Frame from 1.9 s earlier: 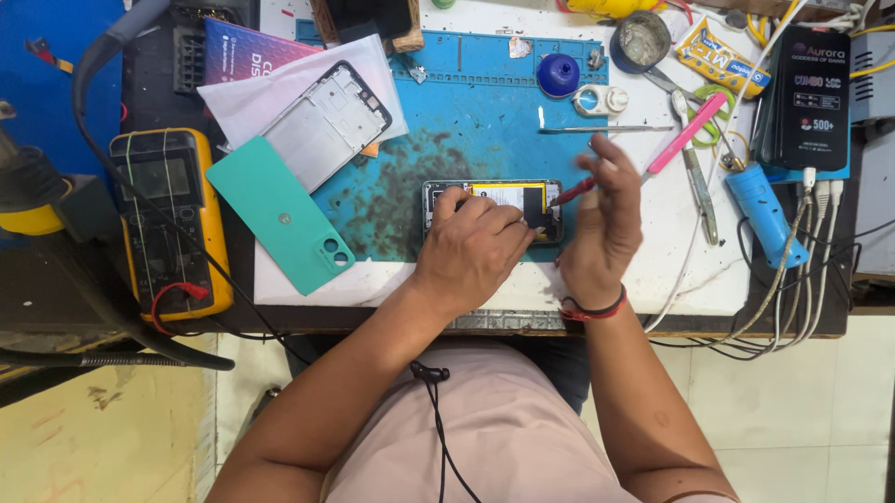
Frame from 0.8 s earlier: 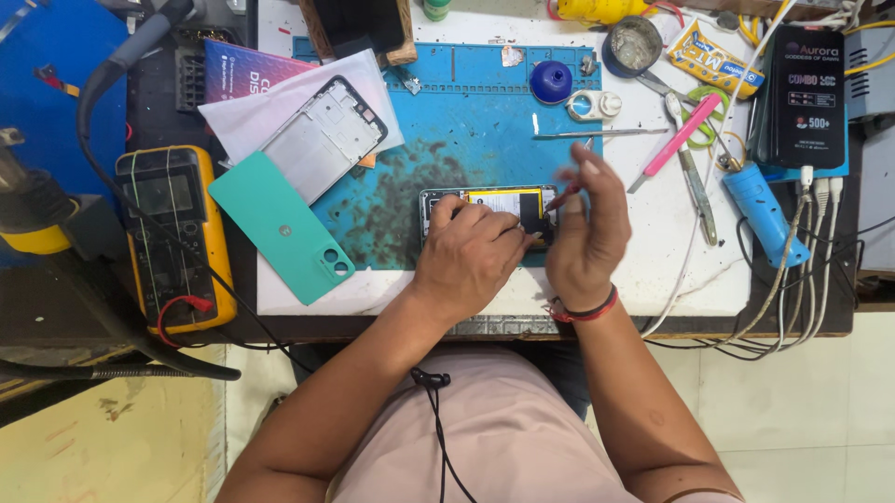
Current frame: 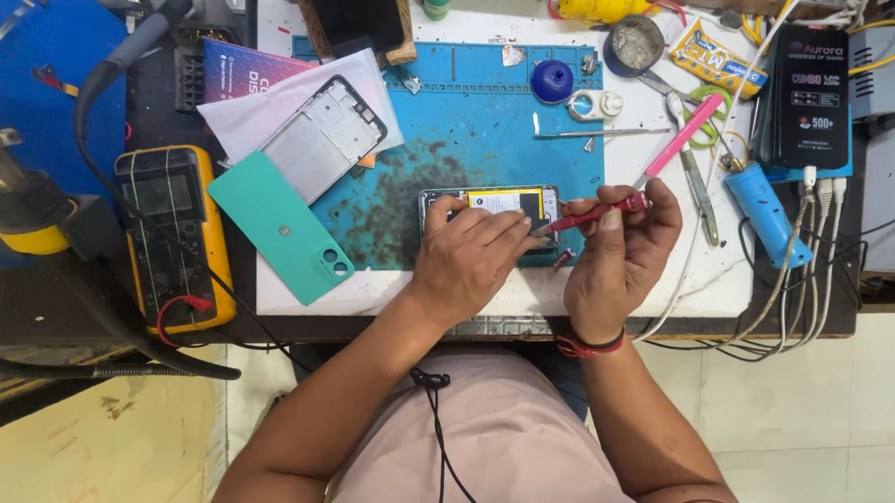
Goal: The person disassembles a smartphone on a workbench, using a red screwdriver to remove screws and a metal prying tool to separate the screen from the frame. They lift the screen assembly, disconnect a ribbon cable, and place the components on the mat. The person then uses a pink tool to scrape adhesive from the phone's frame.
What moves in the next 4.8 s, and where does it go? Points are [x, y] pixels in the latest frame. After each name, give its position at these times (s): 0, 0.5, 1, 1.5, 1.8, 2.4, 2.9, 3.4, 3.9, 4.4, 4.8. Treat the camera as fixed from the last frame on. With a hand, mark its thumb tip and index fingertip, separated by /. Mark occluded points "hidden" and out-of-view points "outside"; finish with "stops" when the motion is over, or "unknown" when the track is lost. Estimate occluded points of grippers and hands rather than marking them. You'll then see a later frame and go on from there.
opened teal smartphone: [489, 219] [489, 219] [489, 219] [489, 219] [489, 219] [489, 219] [486, 219] [474, 205] stops
red screwdriver: [594, 214] [604, 236] [606, 230] [585, 220] [588, 220] [613, 231] [597, 237] [573, 215] [572, 214] [567, 209] [565, 203]
left hand: [529, 244]/[525, 223] [526, 241]/[519, 233] [526, 241]/[520, 233] [525, 242]/[519, 231] [526, 242]/[519, 231] [493, 180]/[484, 134] [490, 262]/[462, 173] [482, 243]/[446, 176] [516, 262]/[506, 233] [520, 249]/[518, 230] [520, 247]/[518, 228]
right hand: [612, 216]/[646, 188] [624, 243]/[659, 223] [620, 238]/[662, 216] [598, 223]/[638, 203] [600, 225]/[638, 206] [629, 235]/[676, 214] [602, 241]/[639, 226] [590, 221]/[603, 199] [590, 219]/[598, 190] [567, 212]/[588, 185] [568, 209]/[582, 182]

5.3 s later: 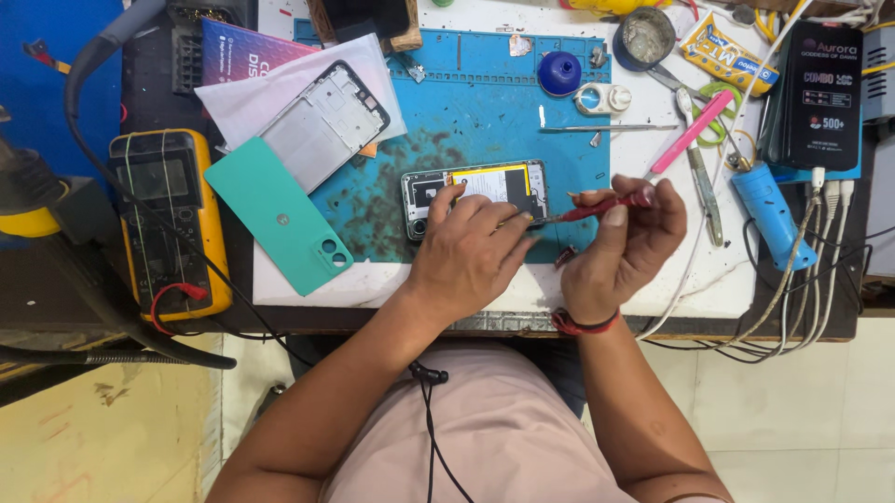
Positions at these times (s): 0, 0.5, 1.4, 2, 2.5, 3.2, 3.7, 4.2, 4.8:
opened teal smartphone: [474, 198] [475, 198] [474, 199] [474, 199] [474, 199] [474, 199] [482, 196] [483, 191] [459, 165]
red screwdriver: [596, 208] [583, 212] [561, 203] [558, 207] [564, 202] [588, 199] [632, 185] [616, 177] [620, 180]
left hand: [529, 243]/[526, 220] [526, 241]/[517, 236] [519, 245]/[514, 239] [520, 245]/[515, 238] [521, 245]/[514, 239] [527, 242]/[524, 223] [515, 175]/[504, 163] [491, 220]/[480, 164] [479, 144]/[468, 137]
right hand: [618, 211]/[663, 183] [599, 218]/[630, 195] [560, 208]/[572, 185] [576, 207]/[577, 178] [563, 208]/[576, 183] [613, 197]/[653, 163] [629, 187]/[660, 170] [608, 177]/[624, 155] [609, 179]/[628, 156]

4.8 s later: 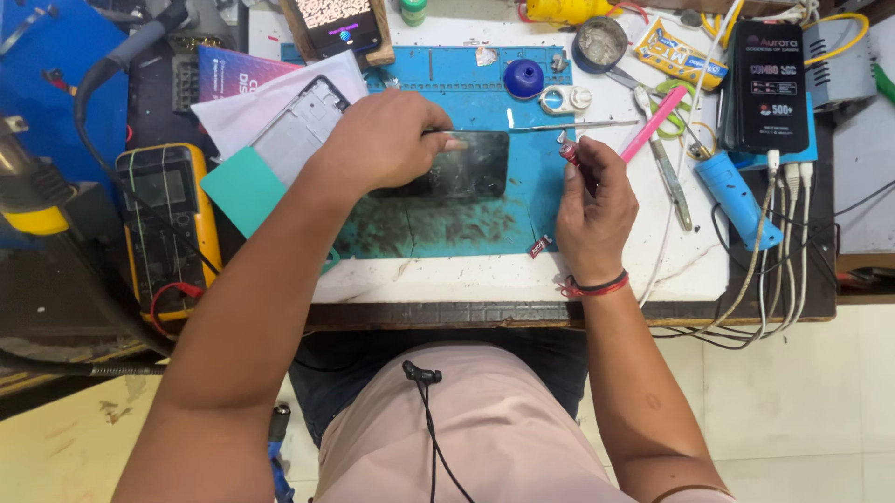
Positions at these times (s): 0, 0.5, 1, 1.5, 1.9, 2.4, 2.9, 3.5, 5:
opened teal smartphone: [436, 165] [374, 89] [427, 155] [452, 197] [456, 194] [455, 185] [452, 180] [441, 179] [449, 141]
left hand: [451, 142]/[442, 139] [322, 80]/[419, 89] [428, 181]/[436, 143] [430, 200]/[465, 156] [420, 207]/[465, 158] [423, 202]/[462, 158] [435, 197]/[464, 159] [442, 201]/[453, 181] [435, 165]/[434, 125]
right hand: [573, 165]/[586, 141] [446, 255]/[456, 191] [461, 177]/[493, 139] [477, 194]/[515, 176] [484, 191]/[513, 178] [495, 188]/[513, 180] [486, 199]/[510, 190] [499, 195]/[511, 188] [483, 154]/[492, 110]

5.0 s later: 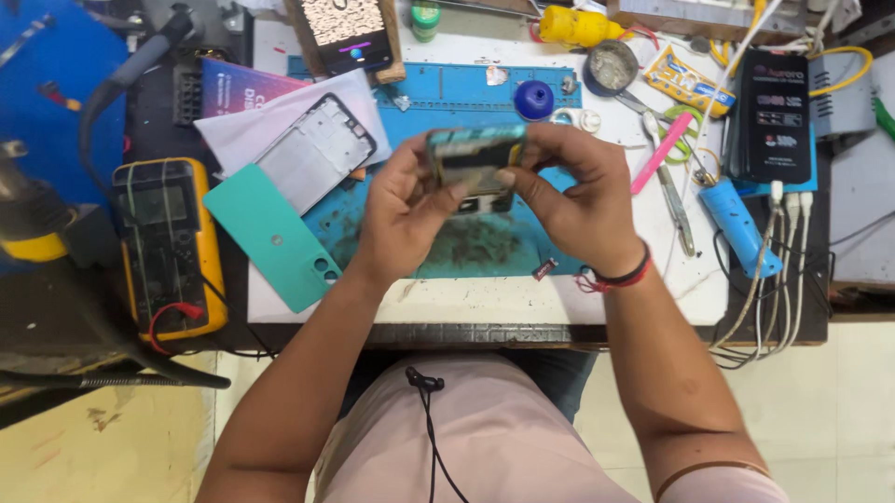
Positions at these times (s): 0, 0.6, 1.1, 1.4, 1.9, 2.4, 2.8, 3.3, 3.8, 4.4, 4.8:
opened teal smartphone: [474, 165] [474, 181] [477, 175] [479, 175] [484, 189] [493, 182] [488, 178] [477, 169] [475, 155] [466, 155] [479, 182]
left hand: [459, 189]/[459, 148] [471, 190]/[480, 166] [473, 182]/[479, 157] [475, 182]/[482, 159] [483, 195]/[494, 167] [483, 190]/[494, 165] [479, 184]/[489, 162] [472, 173]/[474, 152] [470, 152]/[466, 130] [459, 145]/[448, 115] [464, 172]/[447, 117]
right hand: [507, 179]/[519, 136] [511, 183]/[528, 159] [511, 177]/[528, 155] [517, 177]/[527, 159] [523, 190]/[535, 177] [530, 185]/[553, 164] [514, 180]/[545, 164] [504, 172]/[536, 161] [498, 165]/[531, 157] [488, 167]/[520, 156] [511, 145]/[545, 133]

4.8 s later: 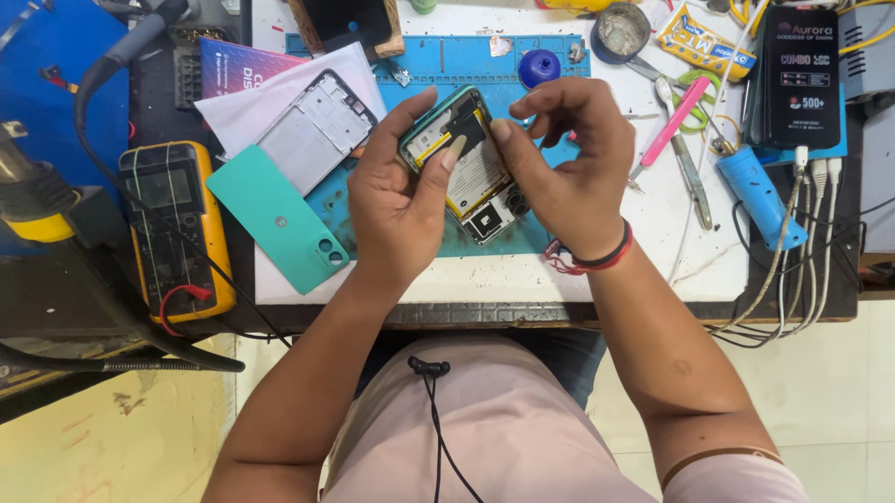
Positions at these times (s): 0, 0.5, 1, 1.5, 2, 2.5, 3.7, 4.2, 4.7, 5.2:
opened teal smartphone: [467, 165] [465, 169] [469, 165] [463, 160] [462, 164] [471, 168] [459, 161] [430, 167] [416, 196] [411, 193]
left hand: [451, 155]/[431, 98] [461, 170]/[450, 119] [467, 172]/[461, 122] [452, 154]/[441, 113] [456, 165]/[450, 124] [463, 176]/[466, 146] [448, 169]/[453, 138] [413, 165]/[397, 139] [386, 211]/[375, 184] [379, 199]/[367, 173]
right hand: [500, 125]/[534, 111] [495, 122]/[542, 87] [499, 121]/[540, 107] [524, 115]/[561, 128] [537, 95]/[520, 91] [499, 170]/[529, 146] [475, 185]/[509, 153] [482, 210]/[511, 181] [474, 212]/[507, 197] [474, 211]/[498, 202]

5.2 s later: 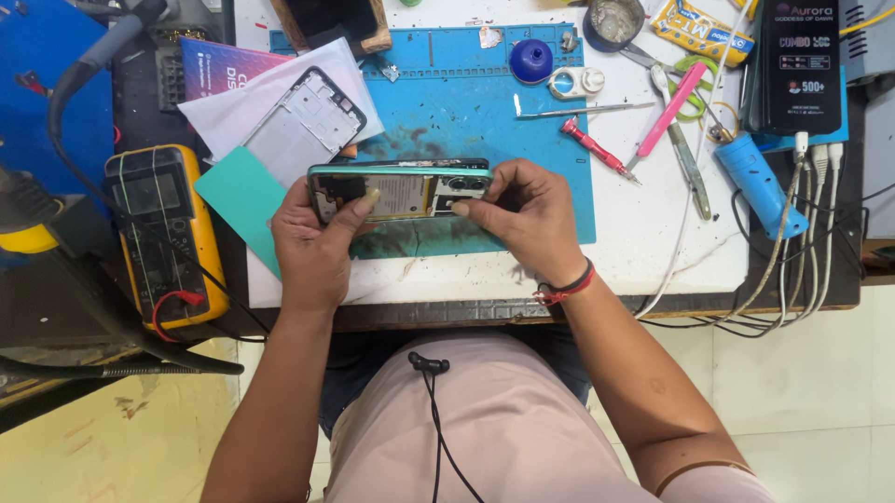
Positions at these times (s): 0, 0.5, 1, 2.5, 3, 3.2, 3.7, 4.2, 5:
opened teal smartphone: [400, 191] [429, 164] [441, 202] stops
thin metal prying tool: [585, 110] [585, 110] [585, 110] [585, 110] [576, 114] [643, 84] [513, 299] [511, 299] [541, 299]
left hand: [368, 199]/[355, 172] [390, 213]/[382, 172] [383, 175]/[453, 156] [380, 192]/[370, 143] [382, 192]/[370, 145] [383, 195]/[371, 146] [403, 211]/[375, 151] [408, 217]/[376, 155] [400, 214]/[373, 151]
right hand: [465, 208]/[490, 198] [492, 149]/[480, 139] [462, 191]/[475, 140] [650, 133]/[647, 124] [619, 132]/[608, 111] [655, 90]/[656, 89] [463, 268]/[465, 251] [455, 267]/[454, 251] [504, 267]/[501, 249]

